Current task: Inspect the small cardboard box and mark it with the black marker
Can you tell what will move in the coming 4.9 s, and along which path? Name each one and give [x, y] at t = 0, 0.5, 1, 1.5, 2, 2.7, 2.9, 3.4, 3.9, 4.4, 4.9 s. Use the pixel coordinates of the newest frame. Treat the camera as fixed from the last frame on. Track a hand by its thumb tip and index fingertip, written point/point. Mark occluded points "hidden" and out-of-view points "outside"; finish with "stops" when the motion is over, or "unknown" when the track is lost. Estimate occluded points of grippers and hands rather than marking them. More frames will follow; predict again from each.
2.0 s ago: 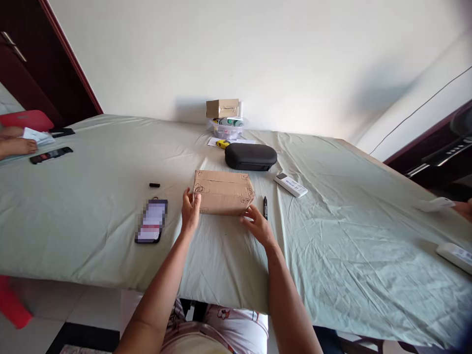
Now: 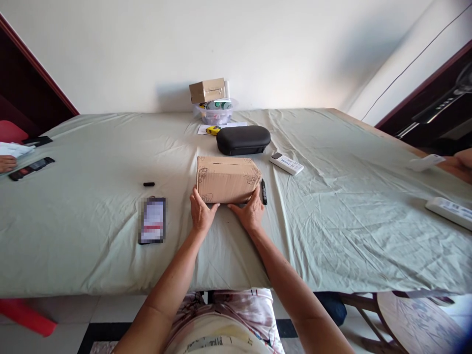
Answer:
small cardboard box with black scribbles: [227, 181] [227, 180] [225, 180] [223, 179] [221, 179] [222, 181] [223, 183] [223, 189] [223, 188] [224, 188] [215, 189]
left hand: [215, 203]/[193, 186] [220, 203]/[193, 185] [213, 202]/[192, 185] [211, 202]/[192, 186] [210, 202]/[191, 187] [208, 202]/[194, 189] [204, 202]/[194, 190] [195, 203]/[191, 192] [188, 199]/[192, 197] [188, 197]/[191, 195] [201, 195]/[182, 186]
right hand: [228, 201]/[257, 184] [227, 201]/[258, 183] [231, 201]/[253, 183] [239, 202]/[244, 188] [249, 204]/[243, 191] [253, 193]/[247, 193] [255, 193]/[250, 193] [251, 200]/[251, 185] [256, 197]/[250, 193] [259, 194]/[255, 190] [240, 206]/[241, 210]

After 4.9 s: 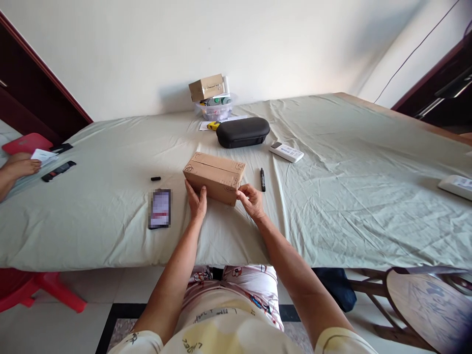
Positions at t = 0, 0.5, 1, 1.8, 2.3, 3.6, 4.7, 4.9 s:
small cardboard box with black scribbles: [215, 178] [212, 176] [212, 175] [214, 174] [212, 173] [219, 171] [221, 168] [222, 167]
left hand: [202, 185]/[185, 178] [221, 197]/[207, 177] [228, 196]/[215, 182] [213, 193]/[203, 179] [203, 190]/[195, 177] [219, 196]/[203, 179] [213, 197]/[205, 177] [213, 197]/[207, 178]
right hand: [236, 190]/[239, 195] [233, 193]/[231, 198] [236, 194]/[233, 183] [236, 197]/[232, 195] [233, 196]/[230, 193] [233, 197]/[231, 194] [237, 187]/[237, 184] [246, 183]/[245, 174]

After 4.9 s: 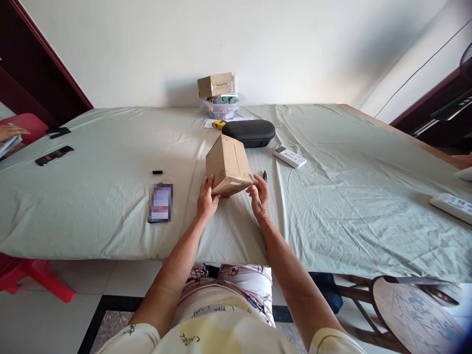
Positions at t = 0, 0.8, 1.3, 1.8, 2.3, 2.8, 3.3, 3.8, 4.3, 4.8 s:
small cardboard box with black scribbles: [228, 166] [219, 168] [222, 174] [224, 175] [225, 174] [225, 174] [222, 173] [228, 171] [232, 174] [232, 173]
left hand: [215, 195]/[211, 175] [211, 189]/[204, 177] [213, 189]/[210, 179] [212, 188]/[213, 183] [220, 190]/[214, 184] [219, 189]/[214, 184] [207, 187]/[206, 177] [228, 196]/[218, 181] [224, 194]/[218, 185] [224, 193]/[218, 184]
right hand: [251, 184]/[250, 175] [244, 186]/[241, 187] [243, 188]/[241, 195] [244, 186]/[244, 194] [234, 191]/[240, 180] [238, 189]/[240, 181] [230, 195]/[224, 189] [231, 191]/[227, 189] [259, 179]/[257, 173] [227, 198]/[221, 191]

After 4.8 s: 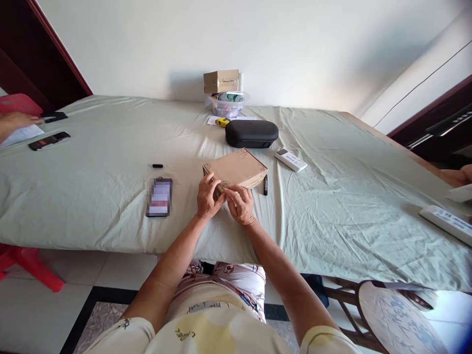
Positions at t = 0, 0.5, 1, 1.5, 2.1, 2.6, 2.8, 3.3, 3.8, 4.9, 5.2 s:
small cardboard box with black scribbles: [235, 172] [233, 175] [230, 176] [225, 173] [225, 171] [228, 170] [228, 170] [228, 169] [227, 170] [226, 174] [225, 173]
left hand: [225, 191]/[220, 182] [217, 189]/[216, 182] [215, 184]/[209, 178] [210, 180]/[196, 173] [205, 179]/[200, 175] [221, 191]/[198, 173] [224, 190]/[200, 173] [218, 187]/[201, 172] [214, 186]/[198, 172] [214, 186]/[213, 176] [223, 191]/[227, 183]
right hand: [228, 197]/[222, 189] [259, 183]/[259, 175] [256, 184]/[257, 179] [244, 186]/[248, 181] [244, 190]/[246, 186] [235, 189]/[255, 176] [229, 189]/[256, 177] [242, 190]/[251, 180] [246, 185]/[248, 185] [246, 188]/[246, 180] [228, 194]/[225, 183]

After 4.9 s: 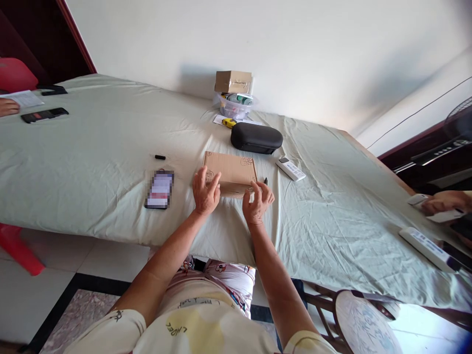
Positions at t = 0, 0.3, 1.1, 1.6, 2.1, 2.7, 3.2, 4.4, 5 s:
left hand: [217, 185]/[218, 175] [225, 191]/[230, 184] [225, 191]/[224, 176] [229, 192]/[229, 182] [225, 189]/[227, 181] [219, 185]/[219, 178] [211, 180]/[209, 174] [215, 183]/[213, 187] [228, 191]/[204, 171]
right hand: [248, 190]/[250, 183] [230, 194]/[228, 183] [235, 196]/[229, 189] [234, 197]/[225, 189] [240, 194]/[233, 186] [256, 188]/[252, 188] [252, 187]/[250, 186] [236, 196]/[238, 197] [227, 198]/[228, 201]

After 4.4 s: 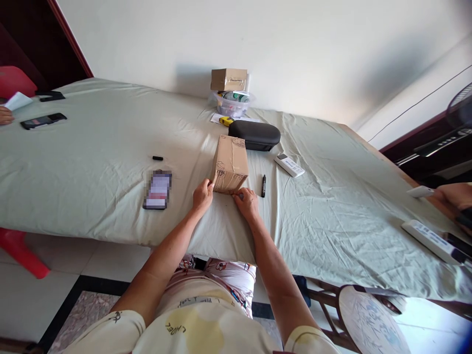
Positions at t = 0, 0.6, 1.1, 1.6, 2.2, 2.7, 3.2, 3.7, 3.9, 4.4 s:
left hand: [213, 182]/[211, 186] [225, 189]/[201, 170] [228, 192]/[200, 169] unknown
right hand: [234, 194]/[236, 195] [225, 196]/[227, 200] [225, 196]/[225, 200] [224, 192]/[230, 194] [261, 184]/[265, 181] [256, 187]/[256, 188] [251, 194]/[252, 190] [257, 187]/[262, 178] [250, 186]/[257, 173] [241, 186]/[243, 174]

